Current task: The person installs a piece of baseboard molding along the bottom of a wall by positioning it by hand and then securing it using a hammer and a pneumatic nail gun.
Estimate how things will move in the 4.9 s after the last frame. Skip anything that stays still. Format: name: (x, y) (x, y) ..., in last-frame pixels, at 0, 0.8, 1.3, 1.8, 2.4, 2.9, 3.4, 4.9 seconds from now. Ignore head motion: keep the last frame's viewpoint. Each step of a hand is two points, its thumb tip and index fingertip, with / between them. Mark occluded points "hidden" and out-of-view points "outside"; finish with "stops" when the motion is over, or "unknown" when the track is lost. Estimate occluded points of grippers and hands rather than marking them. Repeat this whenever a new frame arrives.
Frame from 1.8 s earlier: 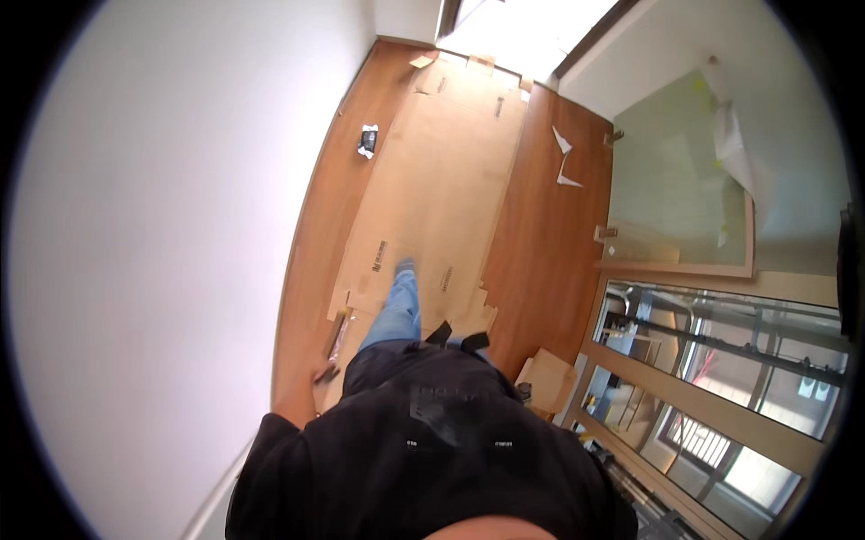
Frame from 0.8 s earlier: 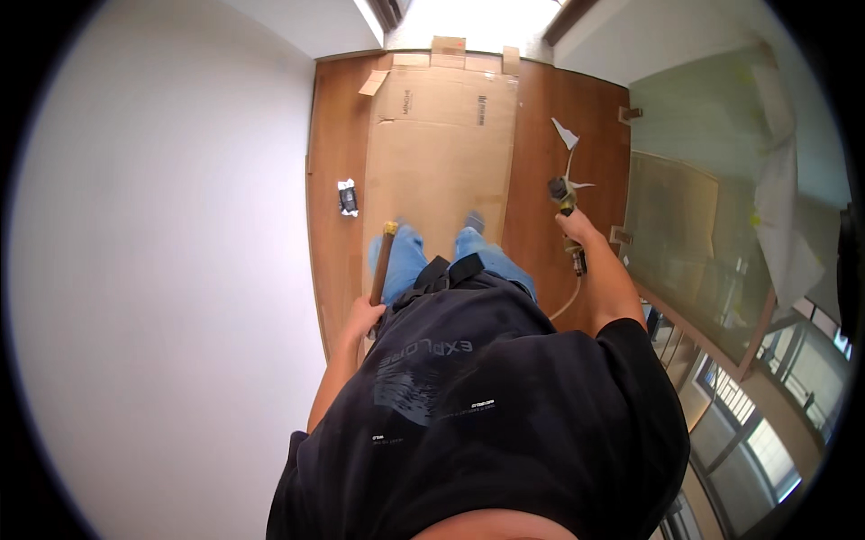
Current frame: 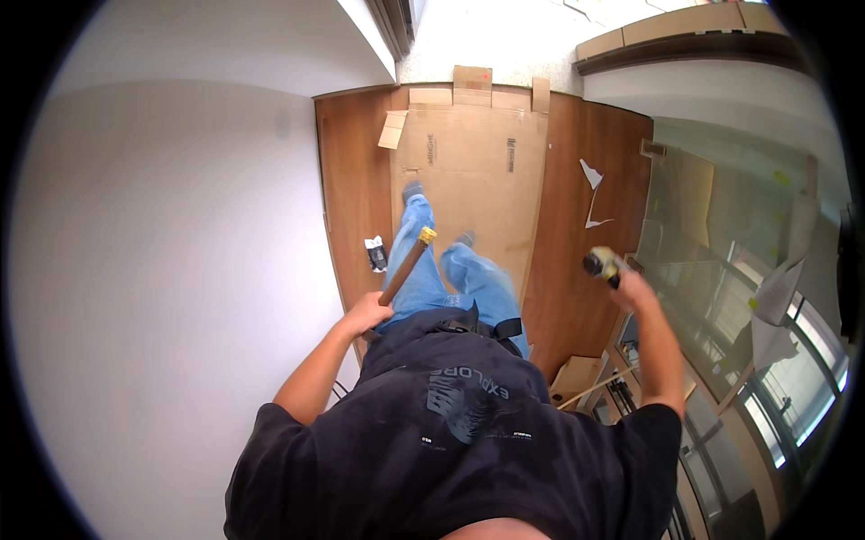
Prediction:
claw hammer with wooden handle: (404, 271) (422, 157) (435, 123) (437, 129) (438, 135) (429, 120) stops
yellow pneumatic nail gun: (608, 269) (529, 135) (515, 127) (518, 129) (516, 132) (517, 129) (530, 106) (503, 122)
left hand: (392, 310)/(388, 309) (412, 172)/(400, 165) (426, 132)/(423, 124) (426, 125)/(418, 122) (419, 131)/(415, 128) (433, 104)/(433, 100) (384, 195)/(382, 198) (391, 91)/(390, 87)
right hand: (617, 293)/(622, 278) (530, 153)/(533, 146) (517, 146)/(522, 134) (521, 153)/(524, 138) (522, 158)/(525, 143) (520, 147)/(525, 134) (533, 119)/(539, 108) (411, 75)/(417, 75)

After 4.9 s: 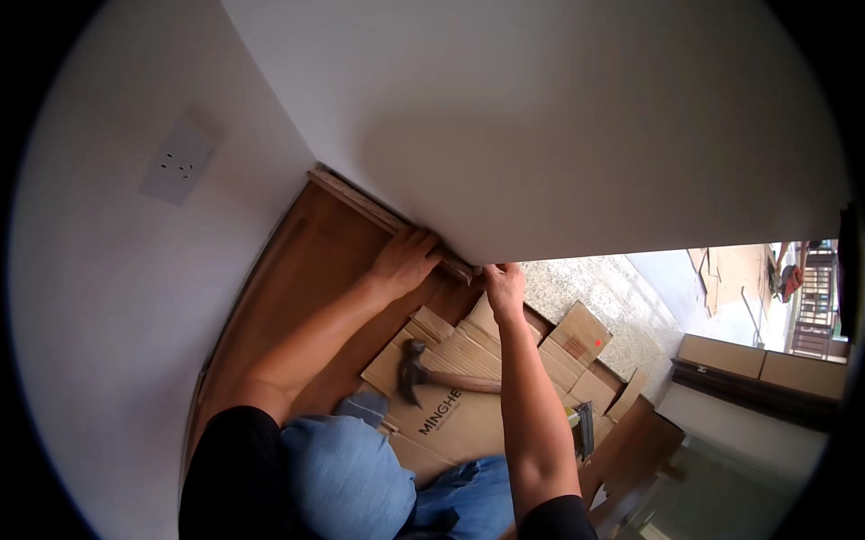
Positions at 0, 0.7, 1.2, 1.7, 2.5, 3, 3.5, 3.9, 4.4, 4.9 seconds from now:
medium-length brown baseboard: (389, 221) (386, 237) (388, 242) (389, 237) (395, 221) stops
short brown baseboard piece: (482, 274) (500, 273) (497, 250) (497, 248) hidden hidden hidden hidden hidden hidden
left hand: (433, 260)/(436, 250) (412, 277)/(425, 272) (408, 278)/(419, 271) (409, 271)/(422, 261) (388, 224)/(381, 226) (389, 211)/(382, 217) (395, 209)/(388, 217) (394, 209)/(386, 209) (356, 184)/(359, 192) (349, 179)/(343, 183)
right hand: (484, 256)/(488, 259) (499, 282)/(507, 274) (469, 275)/(485, 259) (468, 272)/(486, 251) (472, 281)/(486, 258) (472, 279)/(487, 262) (476, 279)/(490, 263) stops

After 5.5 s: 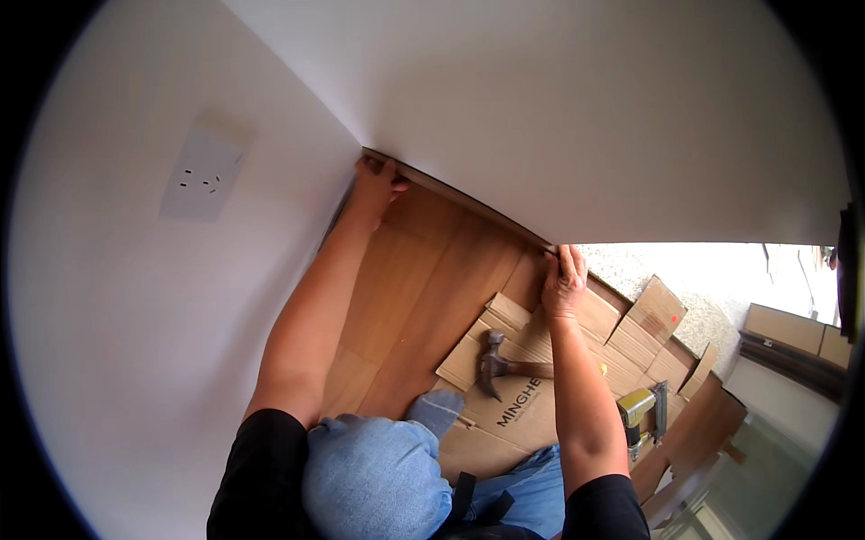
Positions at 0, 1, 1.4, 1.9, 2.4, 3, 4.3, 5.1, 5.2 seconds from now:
left hand: (391, 161)/(370, 156) (477, 213)/(471, 214) (474, 208)/(466, 207) (468, 205)/(458, 200) (468, 205)/(460, 202) (470, 209)/(458, 201) (469, 208)/(457, 201) (506, 227)/(505, 231) (505, 227)/(504, 232)

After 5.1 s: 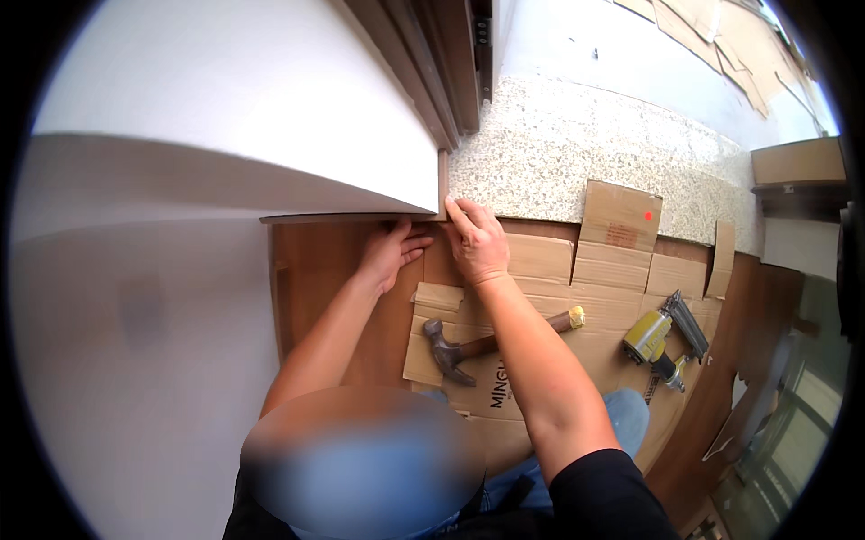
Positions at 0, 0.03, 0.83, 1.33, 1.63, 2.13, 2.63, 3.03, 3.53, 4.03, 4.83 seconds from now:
claw hammer with wooden handle: (487, 344) (487, 344) (487, 344) (487, 344) (509, 338) (418, 268) (395, 238) (510, 312) (567, 299) stops
yellow pneumatic nail gun: (662, 339) (662, 339) (662, 339) (662, 339) (662, 339) (662, 339) (662, 339) (662, 339) (662, 339) (662, 339) (524, 343)
medium-length brown baseboard: (353, 217) (351, 218) (364, 213) (365, 211) (369, 202) (365, 206) (370, 200) (372, 202) (368, 207) stops
left hand: (406, 217)/(417, 219) (406, 218)/(417, 220) (391, 233)/(390, 233) (397, 227)/(399, 224) (398, 227)/(400, 220) (397, 229)/(398, 223) (407, 228)/(403, 222) (409, 226)/(406, 219) (394, 212)/(397, 211) (383, 218)/(382, 218) (396, 217)/(397, 216)
right hand: (449, 226)/(447, 200) (449, 226)/(446, 201) (465, 222)/(463, 201) (473, 281)/(468, 257) (490, 355)/(478, 332) (432, 284)/(438, 246) (402, 232)/(396, 226) (483, 327)/(500, 300) (559, 312)/(566, 296) (682, 340)/(661, 348) (514, 357)/(522, 350)

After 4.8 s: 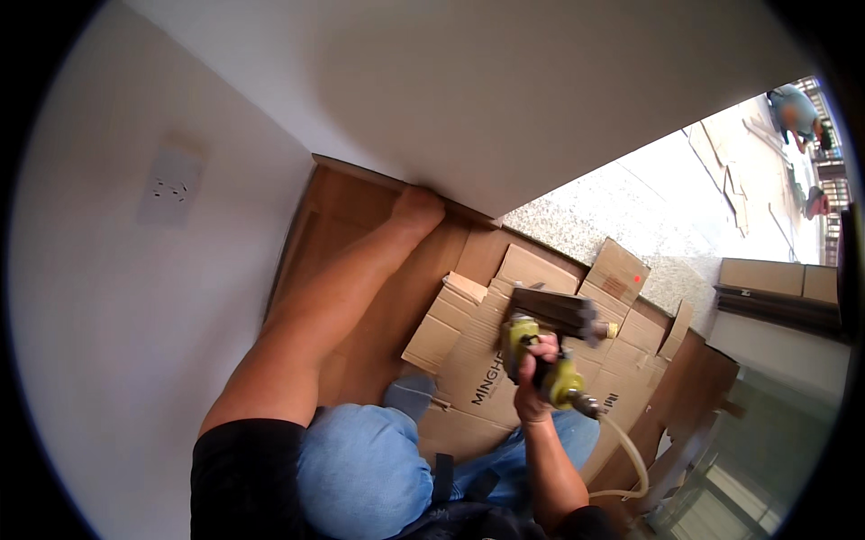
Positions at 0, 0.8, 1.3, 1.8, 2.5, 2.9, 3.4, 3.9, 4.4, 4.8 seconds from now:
yellow pneumatic nail gun: (543, 344) (440, 300) (453, 277) (452, 279) (455, 270) (453, 268) (450, 268) (452, 266) (463, 273) (507, 379)
medium-length brown baseboard: (404, 188) (396, 193) (399, 194) (397, 192) (395, 196) (393, 196) (389, 193) (388, 195) (400, 193) (405, 187)
left hand: (434, 207)/(431, 207) (410, 209)/(400, 207) (408, 211)/(402, 211) (405, 212)/(396, 212) (403, 218)/(398, 217) (405, 223)/(400, 218) (398, 220)/(392, 215) (403, 221)/(397, 217) (415, 209)/(410, 209) (416, 205)/(414, 205)
right hand: (527, 356)/(536, 351) (440, 311)/(461, 289) (439, 284)/(461, 266) (440, 288)/(461, 270) (444, 281)/(464, 262) (445, 280)/(465, 261) (440, 284)/(464, 263) (443, 280)/(464, 260) (448, 288)/(476, 267) (482, 380)/(503, 357)

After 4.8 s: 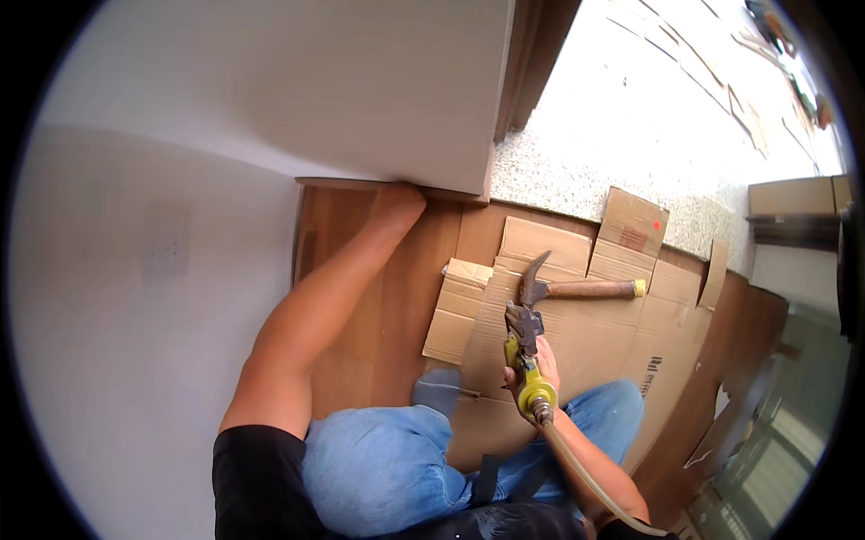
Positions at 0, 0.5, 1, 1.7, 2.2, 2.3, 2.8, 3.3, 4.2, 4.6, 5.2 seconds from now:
yellow pneumatic nail gun: (526, 362) (506, 357) (500, 360) (513, 354) (525, 331) (523, 316) (520, 297) (517, 340) (522, 342) (521, 342) (515, 350)
medium-length brown baseboard: (391, 188) (393, 191) (394, 214) (383, 188) stops
long brown baseboard: hidden hidden hidden hidden (309, 307) (309, 307) (309, 307) (326, 308) (314, 268) (317, 272) (311, 265)
left hand: (405, 202)/(404, 202) (418, 218)/(420, 197) (428, 224)/(433, 198) (373, 295)/(368, 265) (348, 342)/(343, 328) (343, 361)/(339, 348) (311, 444)/(301, 435) (314, 413)/(302, 405) (303, 377)/(300, 375) (308, 383)/(306, 385) (303, 378)/(301, 381)
right hand: (504, 366)/(520, 339) (499, 368)/(507, 340) (495, 369)/(503, 343) (499, 367)/(512, 340) (504, 359)/(520, 330) (508, 354)/(520, 321) (525, 355)/(524, 331) (508, 370)/(511, 344) (510, 371)/(516, 344) (509, 373)/(517, 346) (502, 374)/(507, 356)

